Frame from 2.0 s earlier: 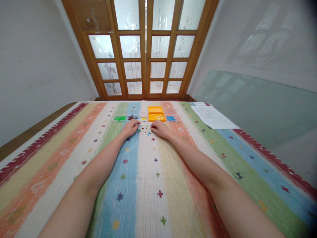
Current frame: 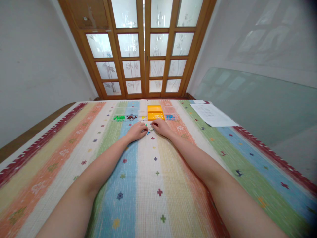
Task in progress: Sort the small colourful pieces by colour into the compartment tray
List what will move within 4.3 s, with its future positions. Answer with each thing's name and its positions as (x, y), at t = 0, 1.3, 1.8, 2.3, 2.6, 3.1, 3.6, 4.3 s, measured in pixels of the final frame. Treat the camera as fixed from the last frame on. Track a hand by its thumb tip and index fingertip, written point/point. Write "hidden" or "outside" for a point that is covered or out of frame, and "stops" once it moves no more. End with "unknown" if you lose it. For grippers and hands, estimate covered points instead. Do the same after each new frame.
small dark brown bead: (146, 128) (131, 117) hidden hidden hidden hidden hidden hidden
small blue bead: hidden hidden hidden (142, 129) (156, 119) (173, 113) hidden hidden
left hand: (146, 132)/(148, 132) (130, 119)/(131, 116) (132, 120)/(134, 119) (136, 124)/(139, 124) (137, 125)/(139, 125) (137, 126)/(140, 126) (143, 128)/(146, 127) (144, 129)/(145, 130)
right hand: (153, 125)/(151, 126) (144, 133)/(140, 129) (142, 135)/(139, 133) (144, 133)/(143, 133) (157, 119)/(156, 120) (173, 114)/(171, 111) (161, 119)/(159, 117) (160, 120)/(157, 119)

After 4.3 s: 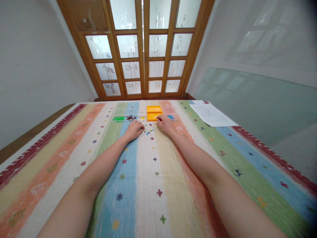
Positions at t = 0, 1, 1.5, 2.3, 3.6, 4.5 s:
small dark brown bead: (144, 128) (129, 117) hidden hidden hidden hidden
small white bead: hidden hidden hidden (149, 127) (162, 115) hidden
left hand: (143, 129)/(145, 130) (128, 119)/(128, 115) (138, 125)/(141, 124) (140, 126)/(142, 127) (140, 127)/(142, 127) (144, 131)/(146, 133)
right hand: (159, 120)/(157, 119) (158, 121)/(155, 121) (152, 126)/(150, 126) (149, 129)/(149, 129) (162, 116)/(162, 115) (160, 118)/(159, 118)

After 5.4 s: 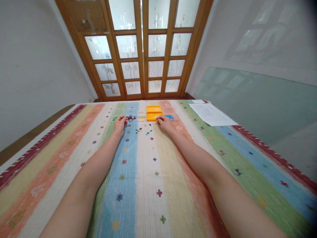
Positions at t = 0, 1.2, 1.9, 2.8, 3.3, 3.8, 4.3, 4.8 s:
small dark red bead: hidden hidden hidden (142, 127) (140, 128) (141, 129) (128, 117) hidden
left hand: (127, 117)/(126, 117) (126, 120)/(128, 119) (132, 122)/(133, 121) (143, 130)/(144, 129) (140, 128)/(141, 129) (142, 131)/(144, 132) (126, 120)/(129, 119) (117, 119)/(115, 113)
right hand: (159, 120)/(156, 120) (159, 120)/(156, 120) (154, 123)/(152, 124) (152, 126)/(150, 127) (145, 132)/(142, 132) (150, 126)/(149, 127) (150, 126)/(149, 128) (147, 129)/(147, 130)

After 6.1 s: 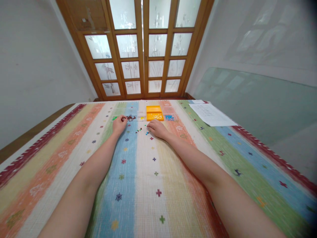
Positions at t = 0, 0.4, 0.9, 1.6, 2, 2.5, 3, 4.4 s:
left hand: (126, 120)/(127, 119) (125, 120)/(125, 119) (127, 122)/(128, 121) (129, 123)/(129, 123) (133, 124)/(133, 126) (136, 123)/(136, 125) (133, 120)/(136, 116) (141, 130)/(140, 130)

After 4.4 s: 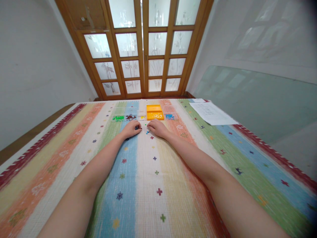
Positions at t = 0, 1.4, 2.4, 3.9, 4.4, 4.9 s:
small dark brown bead: (141, 128) (141, 128) (142, 127) (128, 116) hidden hidden

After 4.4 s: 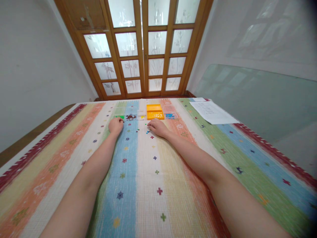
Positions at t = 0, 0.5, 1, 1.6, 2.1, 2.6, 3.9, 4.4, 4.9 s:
left hand: (121, 122)/(123, 121) (123, 123)/(125, 123) (126, 120)/(128, 117) (124, 121)/(125, 117) (125, 121)/(126, 117) (148, 133)/(148, 130) (144, 129)/(148, 128) (139, 127)/(140, 127) (137, 131)/(142, 129)
right hand: (149, 126)/(148, 127) (149, 126)/(148, 127) (149, 127)/(148, 127) (149, 126)/(148, 127) (149, 126)/(148, 127) (155, 122)/(152, 122) (152, 128)/(150, 128) (153, 125)/(151, 124) (161, 116)/(158, 113)

